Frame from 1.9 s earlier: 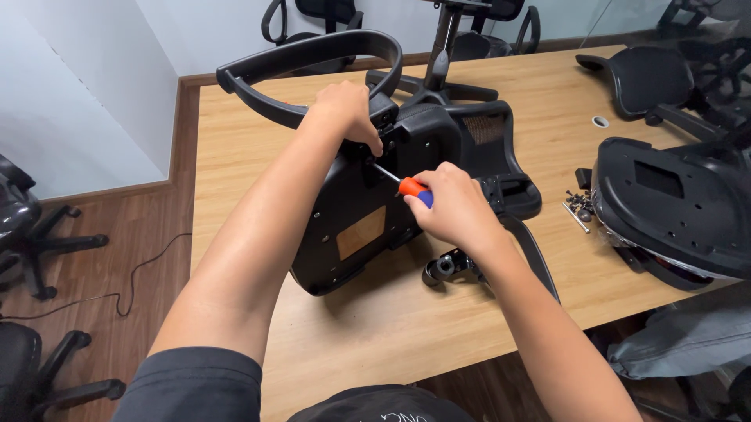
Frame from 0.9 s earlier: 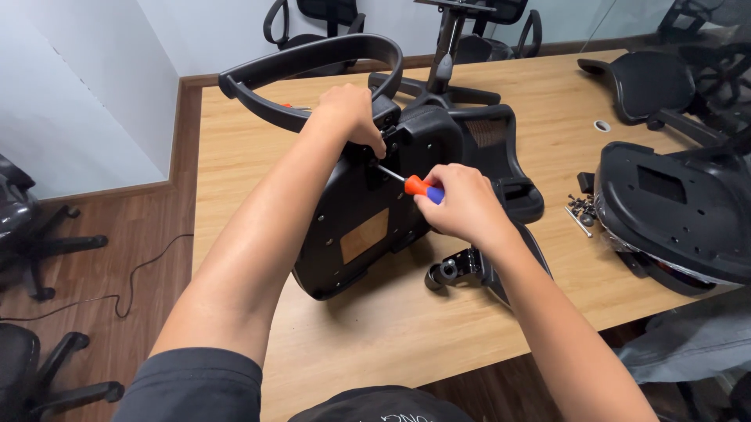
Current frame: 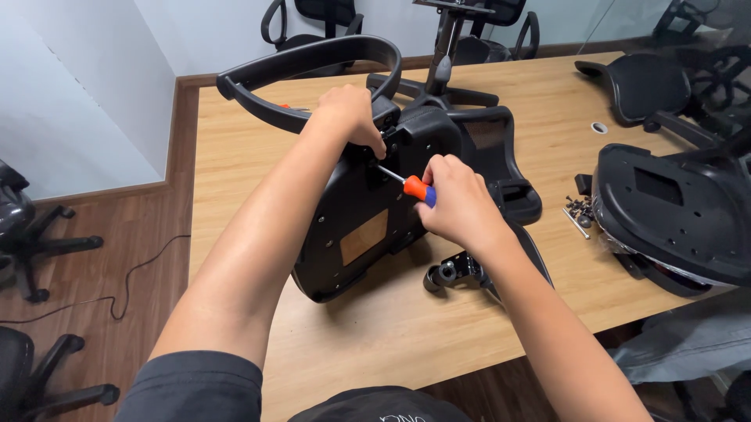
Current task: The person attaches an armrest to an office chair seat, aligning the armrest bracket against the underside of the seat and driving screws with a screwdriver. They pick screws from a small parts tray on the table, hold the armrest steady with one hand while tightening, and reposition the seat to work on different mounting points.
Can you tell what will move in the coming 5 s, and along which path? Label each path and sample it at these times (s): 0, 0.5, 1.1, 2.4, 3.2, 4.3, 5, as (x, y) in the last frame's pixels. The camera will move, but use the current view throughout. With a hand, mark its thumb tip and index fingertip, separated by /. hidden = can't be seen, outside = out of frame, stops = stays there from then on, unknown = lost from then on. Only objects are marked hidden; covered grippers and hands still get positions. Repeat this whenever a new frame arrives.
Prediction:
right hand: (420, 205)/(432, 182) (416, 205)/(432, 184) (417, 202)/(433, 187) (413, 192)/(428, 198) (411, 204)/(426, 195) (421, 211)/(427, 184) (427, 199)/(438, 187)

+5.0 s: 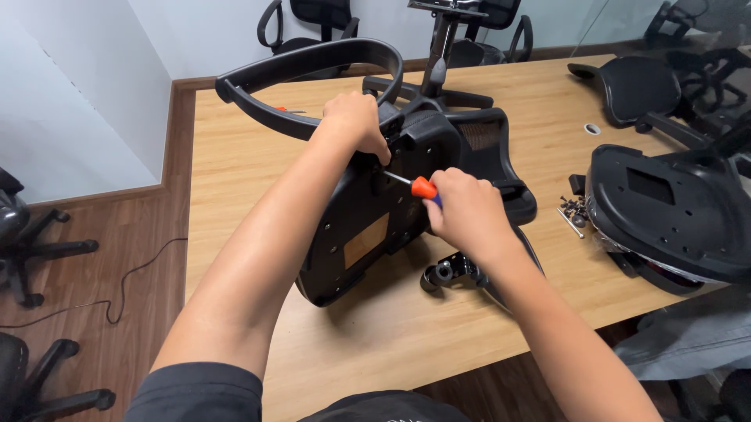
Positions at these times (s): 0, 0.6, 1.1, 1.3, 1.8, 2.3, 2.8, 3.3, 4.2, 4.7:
large orange and blue screwdriver: (420, 186) (419, 186) (422, 187) (429, 187) (441, 176) (437, 177) (437, 173) (441, 175) (442, 175) (418, 194)
right hand: (427, 202)/(438, 191) (426, 202)/(437, 191) (423, 197)/(431, 198) (431, 199)/(435, 193) (441, 187)/(445, 176) (434, 185)/(441, 183) (439, 186)/(453, 182) (438, 178)/(441, 186) (437, 188)/(446, 177) (419, 204)/(425, 196)

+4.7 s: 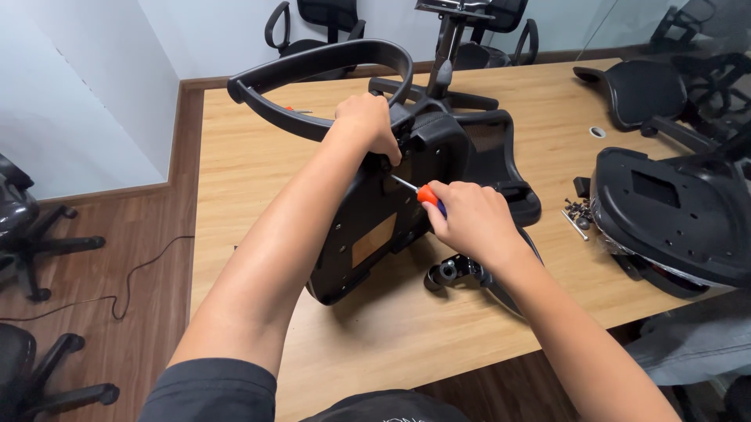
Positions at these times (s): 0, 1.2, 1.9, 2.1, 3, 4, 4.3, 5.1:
large orange and blue screwdriver: (426, 195) (432, 184) (437, 111) (416, 94) (348, 111) (313, 126) (315, 121) (313, 120)
black chair seat: (385, 213) (386, 215) (388, 201) (390, 196) (369, 193) (333, 189) (328, 182) (317, 174)
black loop armrest: (323, 86) (324, 84) (362, 81) (381, 71) (375, 72) (347, 62) (343, 54) (333, 53)
left hand: (393, 164)/(374, 134) (395, 162)/(374, 125) (381, 166)/(381, 116) (385, 162)/(386, 110) (362, 158)/(320, 105) (242, 256)/(242, 248) (244, 259)/(246, 252) (261, 253)/(258, 253)
right hand: (427, 205)/(433, 197) (430, 196)/(432, 193) (431, 126)/(442, 116) (407, 107)/(413, 96) (339, 146)/(358, 119) (324, 130)/(327, 105) (327, 126)/(328, 100) (325, 124)/(321, 95)

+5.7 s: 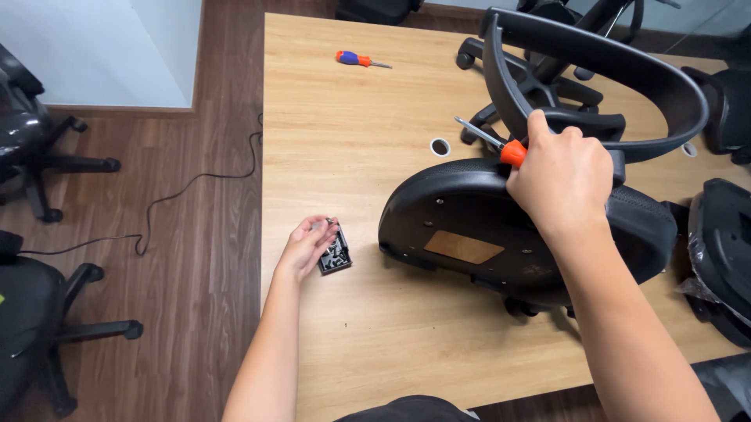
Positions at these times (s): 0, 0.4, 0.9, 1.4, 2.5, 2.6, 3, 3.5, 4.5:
large orange and blue screwdriver: (512, 152) (519, 156) (525, 155) (548, 129) (564, 149) stops
black chair seat: (510, 237) (519, 245) (518, 246) (509, 236) (542, 263) stops
black loop armrest: (593, 87) (606, 97) (605, 99) (597, 86) (636, 119) stops
small metal screw: (330, 222) (338, 222) (345, 224) (412, 211) (521, 227) (534, 233) (551, 241) (556, 240) (547, 238)
left hand: (323, 222)/(326, 221) (335, 226)/(338, 216) (343, 228)/(342, 219) (408, 218)/(408, 208) (515, 232)/(512, 216) (529, 239)/(523, 224) (548, 248)/(540, 235) (554, 245)/(549, 236) (542, 239)/(541, 232)
right hand: (530, 167)/(540, 138) (539, 172)/(549, 144) (538, 173)/(550, 149) (547, 173)/(548, 125) (577, 182)/(565, 157) (582, 181)/(566, 159) (580, 184)/(563, 152) (586, 186)/(570, 160) (585, 183)/(570, 151)

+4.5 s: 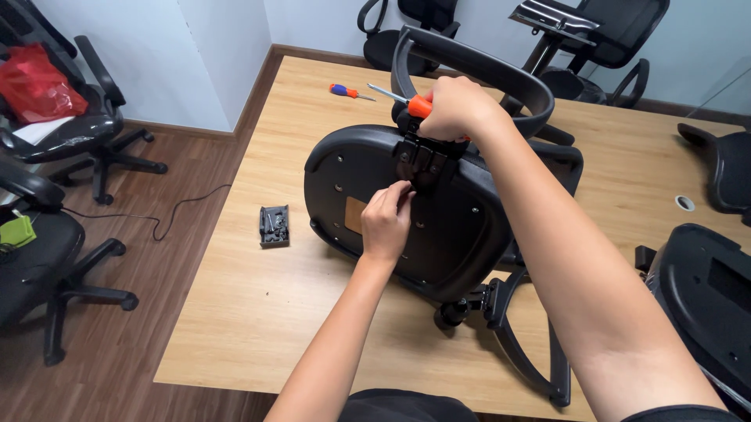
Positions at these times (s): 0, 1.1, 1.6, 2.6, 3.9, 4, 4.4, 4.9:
large orange and blue screwdriver: (419, 107) (417, 110) (413, 113) (418, 114) (431, 246) (432, 247) (431, 245) (430, 233)
black loop armrest: (472, 81) (458, 80) (443, 78) (440, 79) (413, 85) (413, 85) (411, 84) (407, 83)
left hand: (411, 192)/(407, 183) (411, 200)/(416, 187) (408, 200)/(415, 191) (408, 162)/(368, 99) (417, 164)/(408, 105) stops
right hand: (432, 134)/(431, 113) (436, 136)/(432, 125) (422, 142)/(420, 120) (424, 141)/(419, 123) (426, 254)/(439, 232) (426, 254)/(439, 232) (425, 251)/(439, 230) (436, 251)/(445, 222)

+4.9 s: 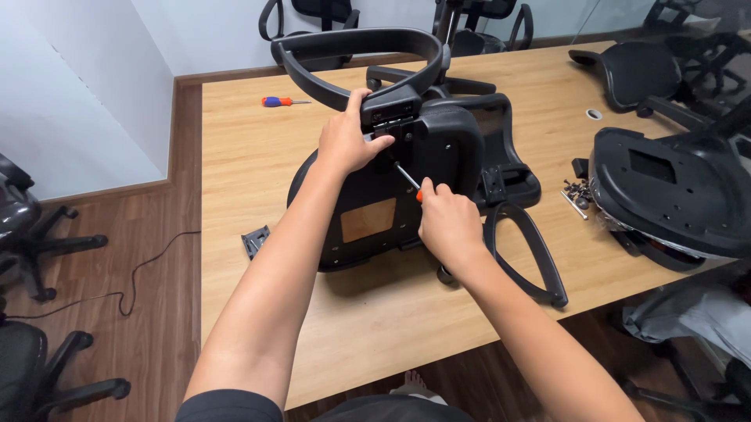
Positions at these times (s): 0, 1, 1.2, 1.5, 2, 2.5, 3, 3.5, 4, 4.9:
large orange and blue screwdriver: (420, 195) (432, 186) (431, 188) (427, 183) (430, 185) (436, 187) (430, 190) (437, 185) (441, 179) (443, 180)
black loop armrest: (358, 70) (351, 66) (351, 68) (348, 66) (350, 66) (356, 66) (349, 65) (345, 67) (335, 67) (335, 66)
right hand: (431, 208)/(429, 181) (430, 183)/(427, 199) (426, 199)/(427, 201) (443, 200)/(439, 186) (430, 193)/(425, 185) (444, 199)/(434, 172) (427, 219)/(436, 188) (426, 194)/(450, 170) (436, 189)/(445, 192) (441, 184)/(442, 196)

